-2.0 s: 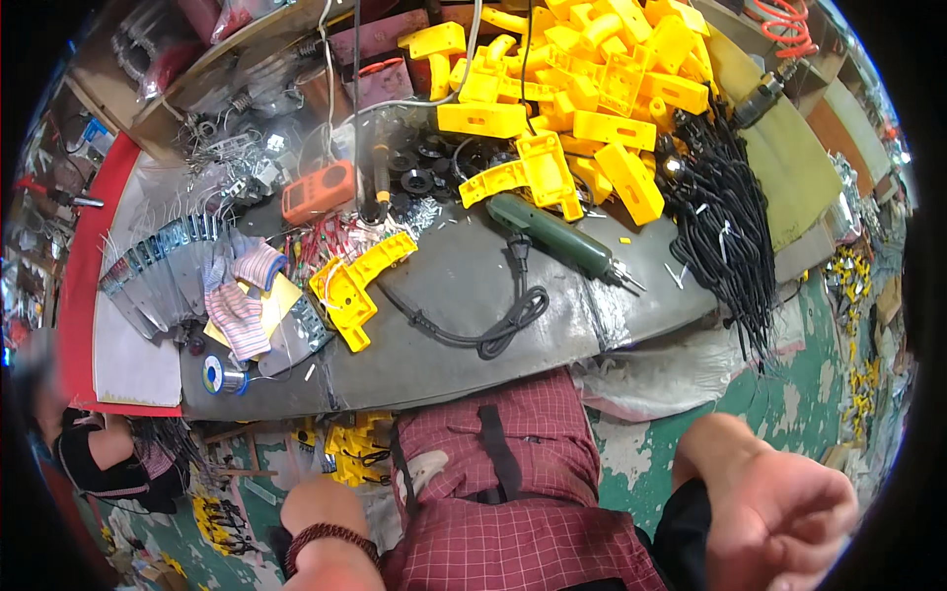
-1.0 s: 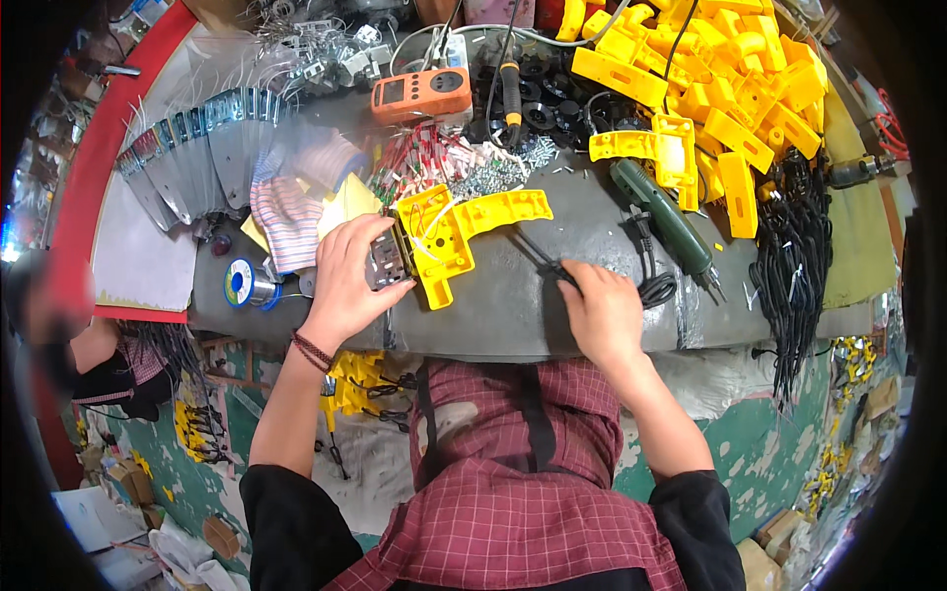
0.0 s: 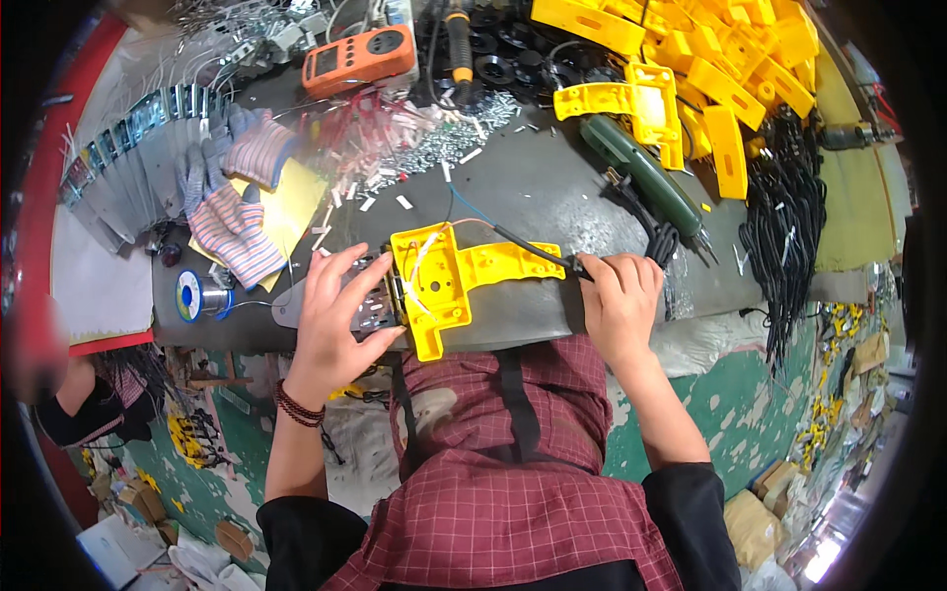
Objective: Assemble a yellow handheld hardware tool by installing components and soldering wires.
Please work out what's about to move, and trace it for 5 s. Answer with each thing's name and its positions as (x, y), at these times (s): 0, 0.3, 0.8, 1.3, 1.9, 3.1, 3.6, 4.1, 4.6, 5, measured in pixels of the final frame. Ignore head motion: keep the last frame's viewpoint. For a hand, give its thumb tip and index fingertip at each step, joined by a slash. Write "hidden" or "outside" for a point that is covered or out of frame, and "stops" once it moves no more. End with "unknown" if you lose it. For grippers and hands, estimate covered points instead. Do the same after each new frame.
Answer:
black power cord: (656, 251) (652, 253) (646, 248) (644, 274) stops
striped work glove: (232, 229) (232, 229) (223, 227) (182, 367) (699, 402) (666, 370) (660, 376) (656, 374) (684, 363) (673, 361)
left hand: (387, 332)/(384, 260) (393, 334)/(388, 262) (265, 263)/(238, 243) (199, 391)/(164, 378) (663, 409)/(670, 399) (642, 407)/(641, 402) (638, 429)/(636, 423) (631, 430)/(630, 420) (638, 380)/(635, 375) (627, 419)/(609, 419)
right hand: (585, 283)/(584, 260) (583, 302)/(593, 254) (588, 320)/(594, 272) (551, 441)/(561, 421) (675, 413)/(683, 421) (664, 352)/(651, 337) (656, 338)/(642, 321) (681, 335)/(662, 322) (721, 354)/(700, 327) (677, 317)/(668, 311)

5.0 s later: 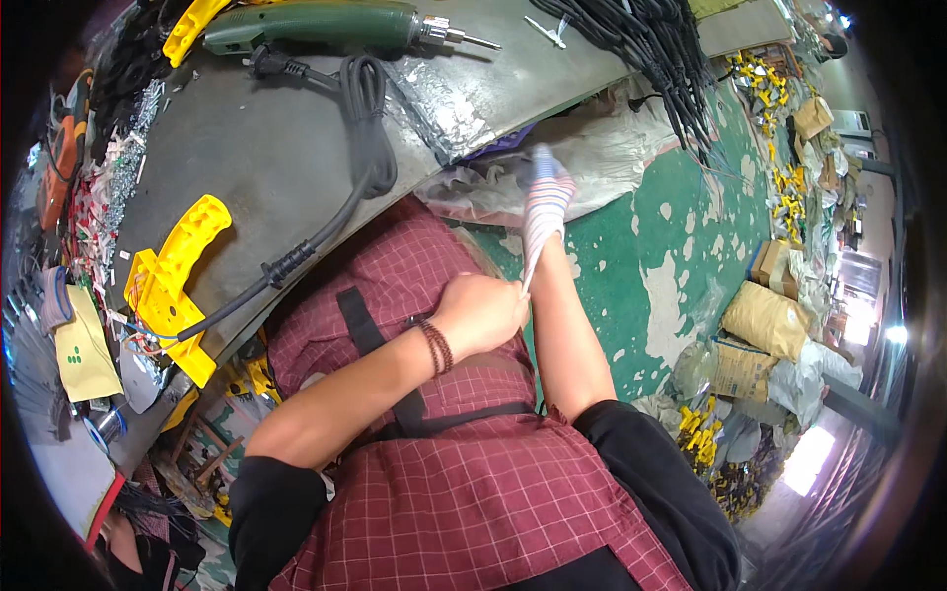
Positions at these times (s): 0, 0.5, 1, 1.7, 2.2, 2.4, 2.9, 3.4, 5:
striped work glove: (547, 204) (508, 216) (503, 209) hidden hidden hidden hidden hidden hidden
striped work glove: (56, 297) (56, 297) (56, 297) (50, 298) (40, 416) (151, 516) (253, 472) (259, 417) (266, 375)
left hand: (526, 302)/(507, 309) (496, 239)/(489, 234) (501, 246)/(498, 232) (55, 302)/(45, 306) unknown
right hand: (536, 147)/(526, 146) (466, 200)/(488, 191) (460, 206)/(478, 194) (491, 229)/(487, 222) (400, 328)/(409, 319) (279, 500)/(277, 472) (243, 466)/(256, 454) (271, 430)/(264, 425) (289, 432)/(288, 416)

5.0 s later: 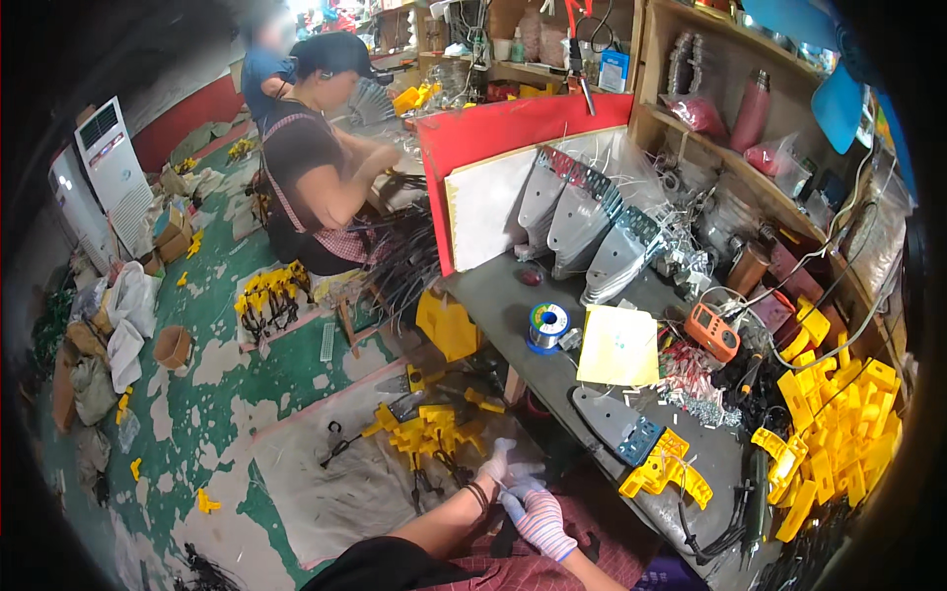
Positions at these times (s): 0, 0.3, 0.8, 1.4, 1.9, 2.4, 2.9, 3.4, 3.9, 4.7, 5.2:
striped work glove: (511, 470) (508, 473) (497, 464) (483, 471) (500, 480) (482, 472) (476, 421) (464, 492) (470, 492) (494, 461) (479, 474)
left hand: (510, 438)/(540, 473) (512, 439)/(535, 459) (489, 430)/(535, 459) (490, 443)/(496, 461) (485, 456)/(505, 465) (476, 439)/(495, 457) (454, 383)/(490, 383) (474, 453)/(511, 462) (464, 440)/(511, 441) (503, 434)/(504, 434) (492, 460)/(481, 454)
right hand: (500, 504)/(505, 500) (500, 493)/(503, 485) (492, 482)/(493, 479) (490, 491)/(492, 480) (477, 492)/(485, 490) (471, 496)/(477, 493) (483, 488)/(487, 501) (515, 469)/(513, 458) (551, 459)/(538, 456) (514, 482)/(513, 485) (486, 492)/(489, 488)

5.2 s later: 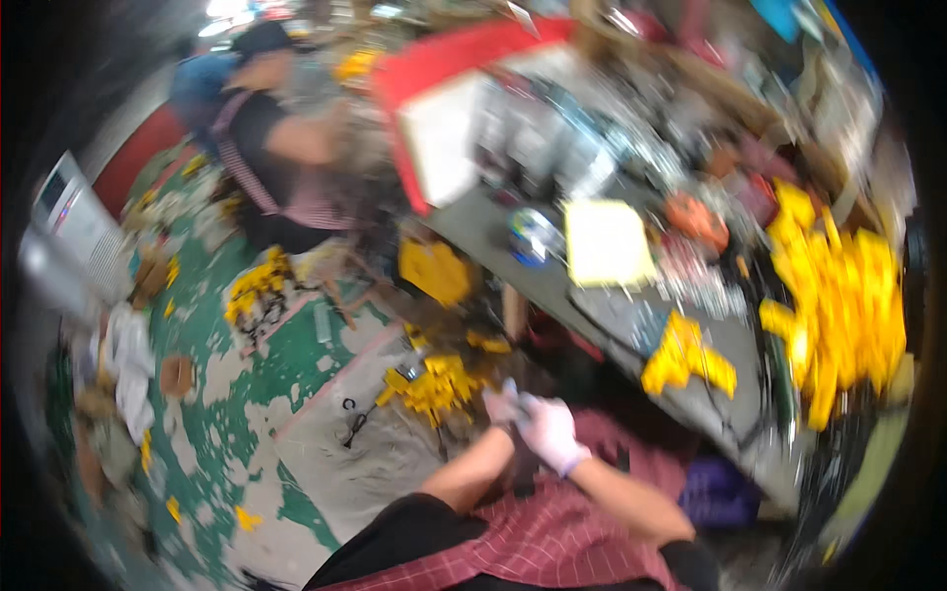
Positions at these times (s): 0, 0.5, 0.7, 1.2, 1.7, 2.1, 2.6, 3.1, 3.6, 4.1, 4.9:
yellow tool housing with metal blade: (675, 350) (675, 350) (675, 350) (677, 346) (645, 347) (656, 341) (666, 342) stops
black power cord: (762, 426) (762, 426) (762, 426) (762, 426) (766, 420) (763, 427) (759, 437) (763, 430) (747, 444) stops
striped work glove: (505, 405) (488, 363) (496, 342) hidden hidden hidden hidden hidden hidden hidden hidden
left hand: (514, 391)/(502, 388) (461, 339)/(477, 330) (470, 285)/(502, 281) (656, 345)/(664, 307) (608, 360)/(640, 309) (619, 355)/(644, 308) (622, 360)/(653, 315) (610, 302)/(615, 272) (586, 242)/(583, 223) (598, 231)/(599, 223) (623, 290)/(630, 260)
right hand: (516, 416)/(518, 411) (505, 396)/(509, 393) (503, 396)/(508, 391) (693, 456)/(709, 442) (719, 422)/(732, 406) (721, 410)/(733, 398) (720, 412)/(739, 393) (723, 408)/(744, 383) (726, 356)/(735, 330) (686, 182)/(680, 180) (664, 145)/(673, 143)

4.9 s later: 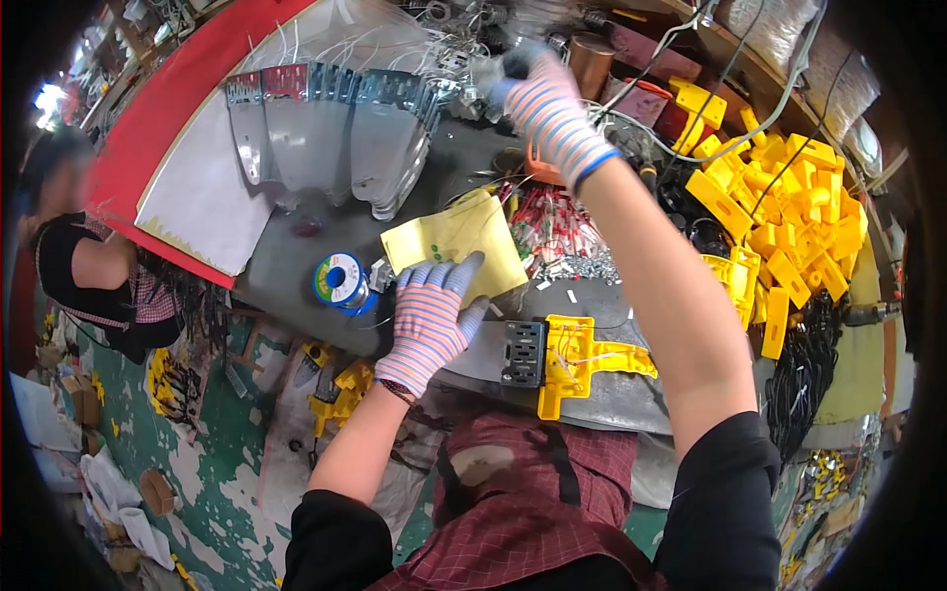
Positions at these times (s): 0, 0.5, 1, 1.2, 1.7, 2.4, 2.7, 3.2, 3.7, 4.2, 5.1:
yellow tool housing with metal blade: (567, 356) (567, 356) (567, 356) (567, 356) (567, 356) (569, 356) (568, 356) (561, 358) (572, 362) (590, 367) (592, 360)
metal thermostat with probe wire: (496, 77) (634, 370) (655, 420) (672, 448) (658, 486) (663, 464) (648, 435) (627, 434) (623, 422) (625, 431) (602, 406)
left hand: (480, 301)/(475, 260) (536, 376)/(533, 323) (651, 453)/(649, 415) (633, 476)/(641, 431) (532, 446)/(571, 422) (533, 395)/(549, 360) (523, 398)/(541, 352) (494, 394)/(502, 332) (499, 391)/(513, 343) (517, 399)/(542, 347) (529, 406)/(546, 368)
right hand: (477, 83)/(494, 71) (631, 390)/(629, 381) (680, 405)/(699, 357) (699, 406)/(696, 371) (652, 474)/(626, 453) (664, 457)/(657, 443) (646, 425)/(637, 410) (621, 415)/(605, 409) (611, 416)/(599, 402) (617, 412)/(600, 408) (590, 400)/(588, 378)

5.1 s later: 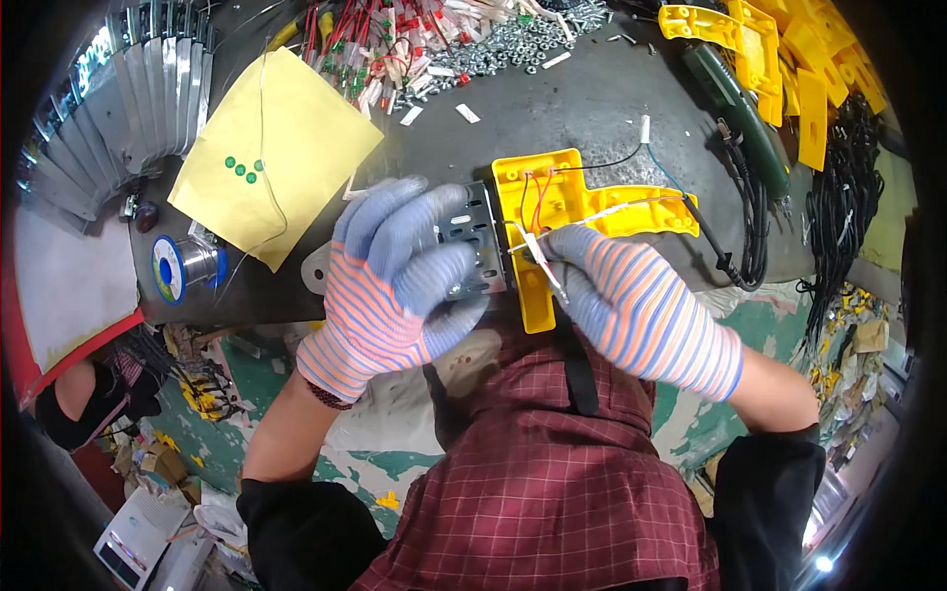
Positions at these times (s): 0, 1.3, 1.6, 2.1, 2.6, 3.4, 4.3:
yellow tool housing with metal blade: (540, 214) (555, 227) (555, 226) (553, 225) (607, 238) (593, 223) (579, 218)
metal thermostat with probe wire: (580, 288) (623, 292) (649, 261) (624, 238) (636, 239) (636, 238) (593, 247)
left hand: (468, 303)/(463, 249) (527, 262)/(522, 249) (522, 270)/(526, 248) (557, 315)/(543, 275) (572, 295)/(571, 247) (571, 300)/(563, 245) (536, 314)/(537, 260)
right hand: (556, 281)/(546, 242) (630, 342)/(645, 271) (647, 295)/(663, 245) (638, 281)/(638, 206) (641, 278)/(645, 209) (639, 278)/(639, 205) (580, 271)/(602, 241)

